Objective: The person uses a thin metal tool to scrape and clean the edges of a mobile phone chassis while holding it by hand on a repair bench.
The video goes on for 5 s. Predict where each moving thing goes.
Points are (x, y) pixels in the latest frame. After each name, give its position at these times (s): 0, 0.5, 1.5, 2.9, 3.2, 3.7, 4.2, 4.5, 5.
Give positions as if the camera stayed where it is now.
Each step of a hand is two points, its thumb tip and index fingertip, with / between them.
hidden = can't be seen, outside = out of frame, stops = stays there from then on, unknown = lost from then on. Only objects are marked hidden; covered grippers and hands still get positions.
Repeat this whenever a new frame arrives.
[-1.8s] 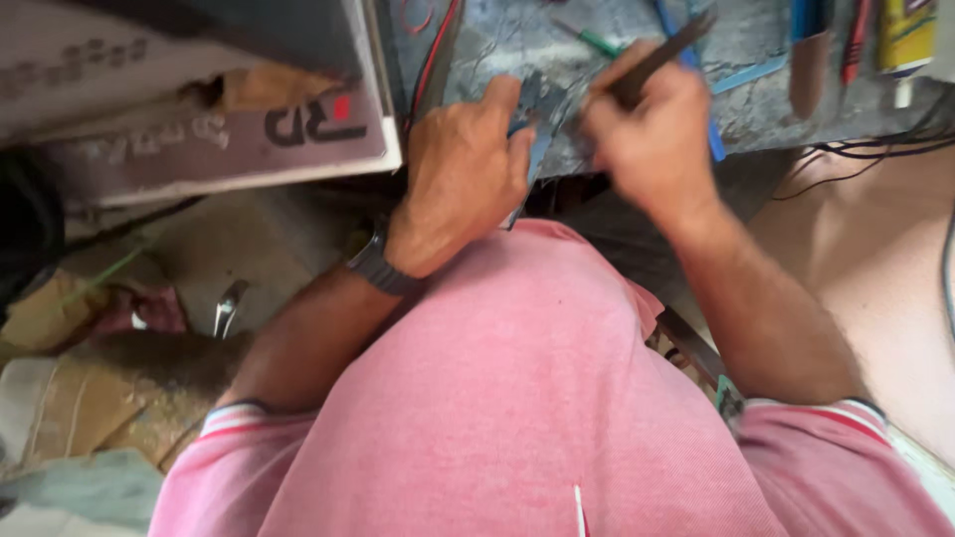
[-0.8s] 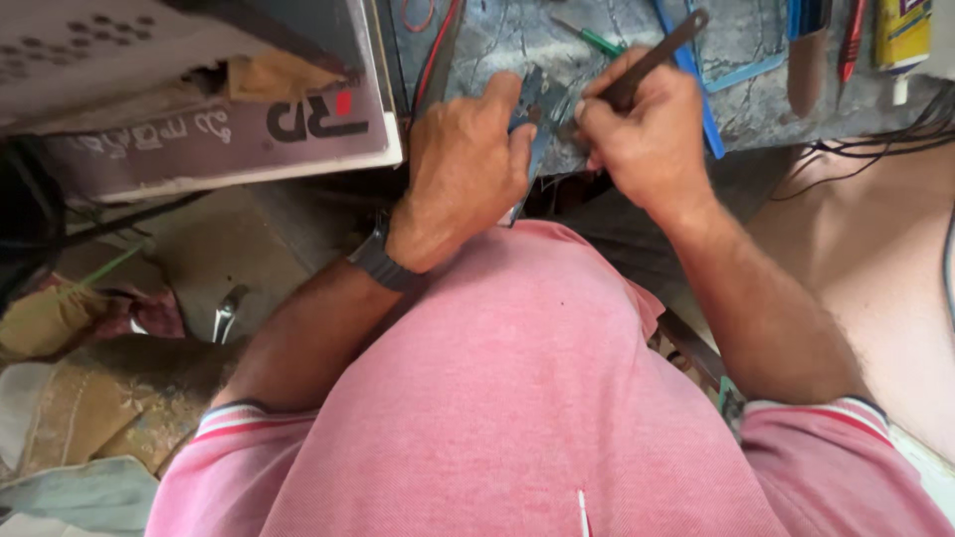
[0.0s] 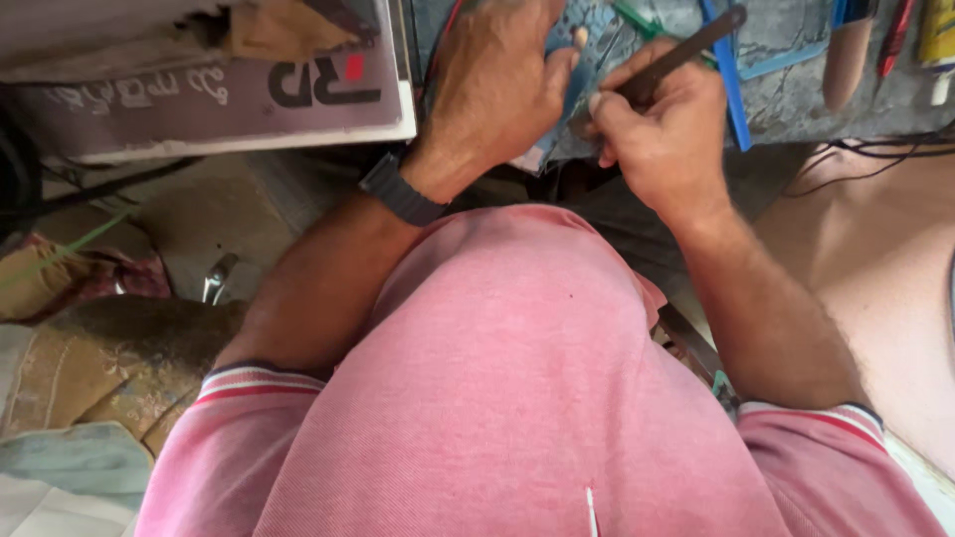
light blue phone chassis: (564, 81) (569, 77) (567, 50) (565, 45) (570, 43) (573, 48) (571, 58) (576, 47) (575, 47)
thin dark metal scraping tool: (657, 70) (620, 117) (684, 138) (805, 55) (653, 96) (640, 170) (625, 151) stops
left hand: (571, 55)/(562, 14) (578, 52)/(571, 2) (571, 21)/outside (558, 55)/outside (562, 49)/outside (573, 58)/outside (572, 63)/outside (575, 53)/outside (574, 71)/outside
right hand: (598, 104)/(600, 106) (583, 124)/(586, 128) (611, 145)/(628, 139) (736, 86)/(739, 92) (605, 113)/(613, 96) (596, 148)/(609, 122) (600, 143)/(597, 126) (594, 133)/(596, 117) (592, 129)/(599, 115)

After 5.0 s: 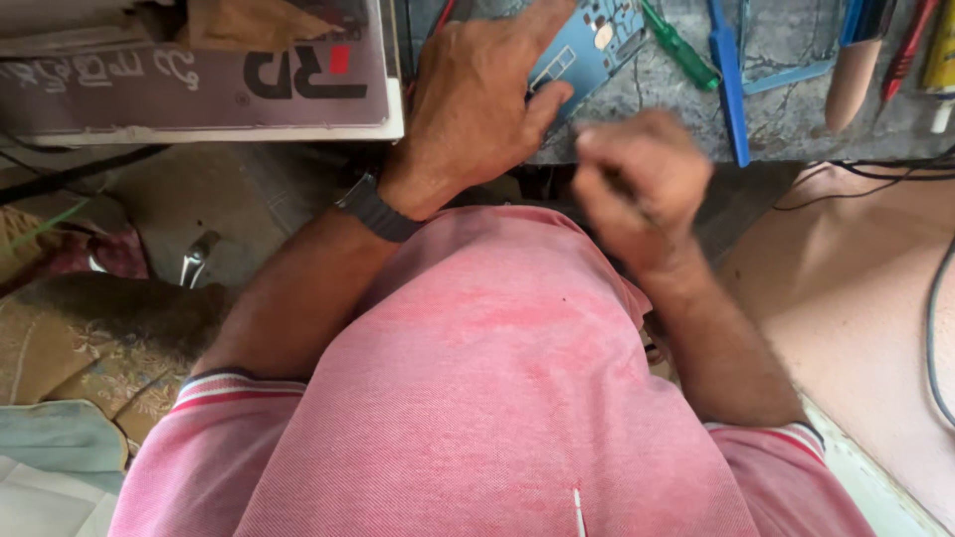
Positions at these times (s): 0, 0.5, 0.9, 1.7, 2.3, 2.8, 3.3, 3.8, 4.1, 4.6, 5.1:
thin dark metal scraping tool: (612, 178) (580, 214) (575, 206) (567, 213) (568, 206) (590, 186) (642, 148) (644, 147) (638, 159) (637, 151) (693, 123)
right hand: (582, 147)/(590, 135) (563, 184)/(563, 170) (565, 174)/(566, 160) (543, 183)/(548, 173) (541, 188)/(544, 180) (570, 165)/(573, 155) (604, 136)/(607, 124) (599, 128)/(601, 119) (632, 126)/(635, 113) (631, 121)/(639, 113) (660, 109)/(663, 102)

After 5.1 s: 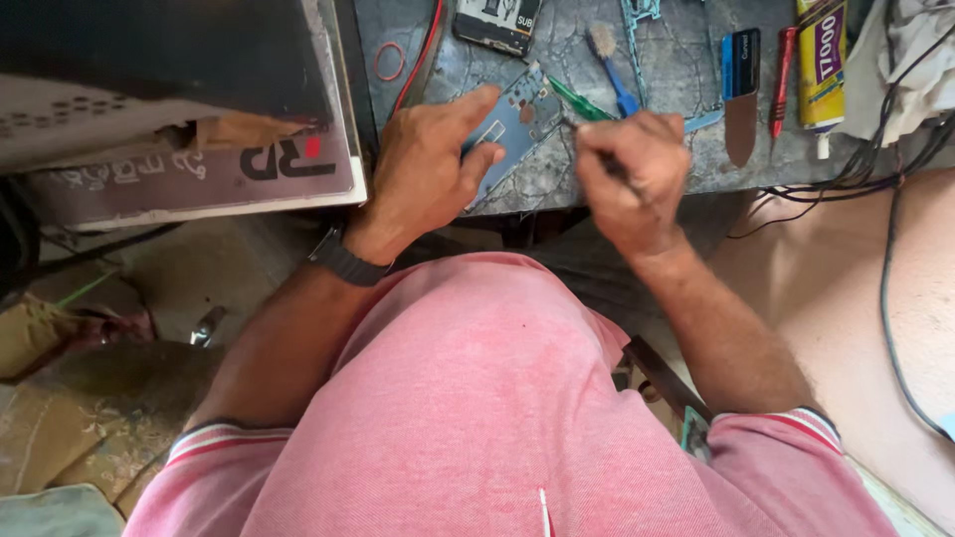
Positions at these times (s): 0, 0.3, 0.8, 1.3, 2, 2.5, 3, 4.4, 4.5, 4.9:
thin dark metal scraping tool: (607, 163) (614, 157) (615, 143) (607, 152) (614, 153) (603, 165) (687, 149) (640, 161) (627, 168) (598, 181)
right hand: (581, 156)/(579, 149) (576, 145)/(581, 134) (573, 147)/(572, 136) (554, 148)/(567, 140) (570, 135)/(579, 132) (575, 141)/(582, 147) (628, 111)/(646, 124) (599, 120)/(614, 126) (582, 139)/(598, 143) (555, 151)/(566, 153)

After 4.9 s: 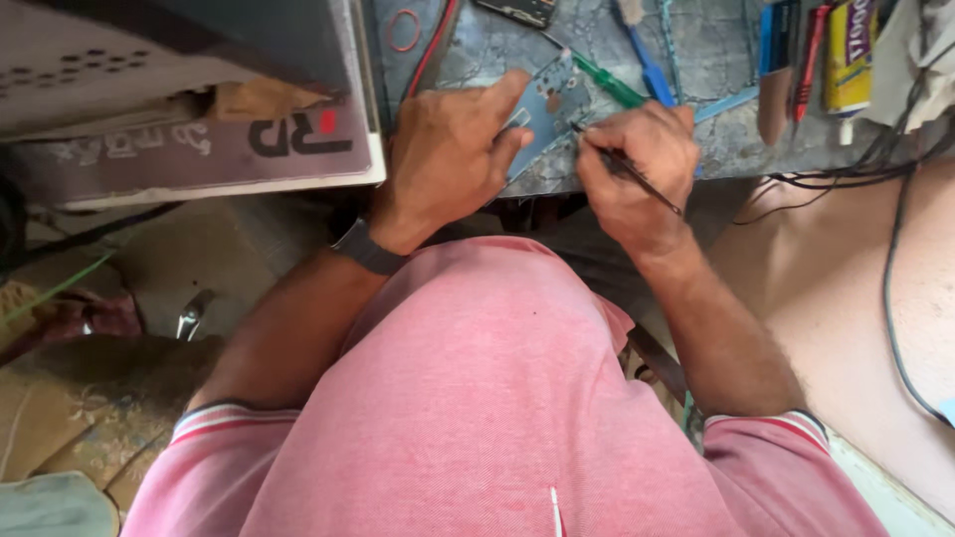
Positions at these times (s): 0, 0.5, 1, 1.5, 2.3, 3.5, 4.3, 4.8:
light blue phone chassis: (530, 124) (526, 124) (530, 124) (526, 126) (524, 120) (524, 110) (552, 71) (539, 31)
thin dark metal scraping tool: (627, 169) (589, 189) (544, 232) (573, 196) (523, 238) (785, 119) (789, 28) (789, 28)
left hand: (529, 133)/(527, 81) (526, 135)/(519, 87) (528, 133)/(526, 77) (528, 136)/(522, 75) (527, 130)/(519, 80) (511, 111)/(503, 65) (539, 86)/(526, 48) (531, 47)/(517, 5)
right hand: (581, 136)/(595, 139) (556, 155)/(572, 157) (531, 203)/(535, 209) (519, 194)/(530, 194) (505, 223)/(506, 225) (718, 129)/(740, 115) (549, 141)/(559, 135) (582, 151)/(596, 145)

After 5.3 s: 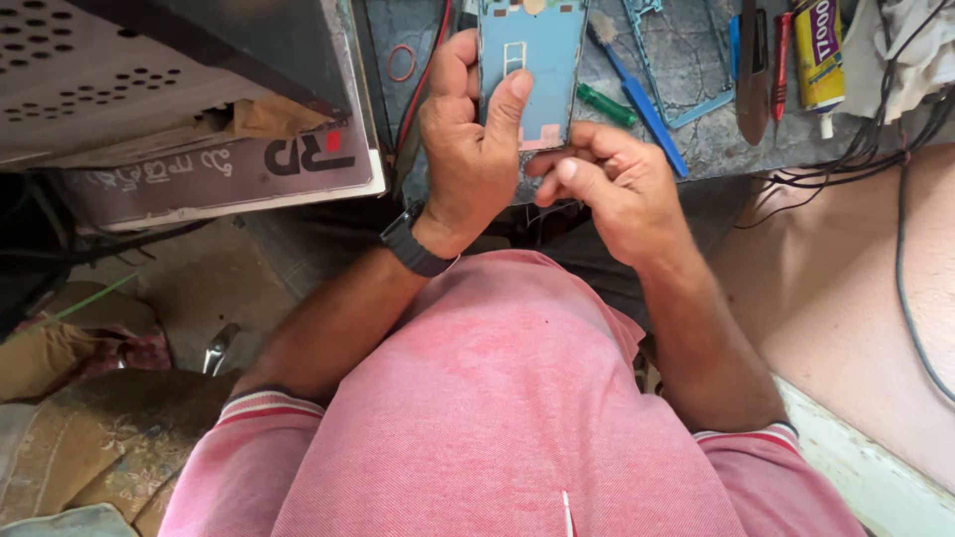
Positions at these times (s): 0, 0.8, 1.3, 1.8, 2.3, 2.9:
light blue phone chassis: (530, 57) (514, 87) (483, 83) (486, 96) (492, 105) (491, 106)
thin dark metal scraping tool: (748, 36) (748, 36) (748, 36) (745, 47) (717, 109) (607, 184)
left hand: (518, 74)/(498, 39) (510, 106)/(513, 39) (490, 95)/(507, 37) (486, 111)/(525, 64) (499, 132)/(529, 89) (502, 136)/(526, 90)
right hand: (566, 163)/(543, 146) (563, 176)/(536, 167) (760, 101)/(776, 84) (770, 96)/(766, 69) (693, 133)/(720, 119) (558, 170)/(573, 162)

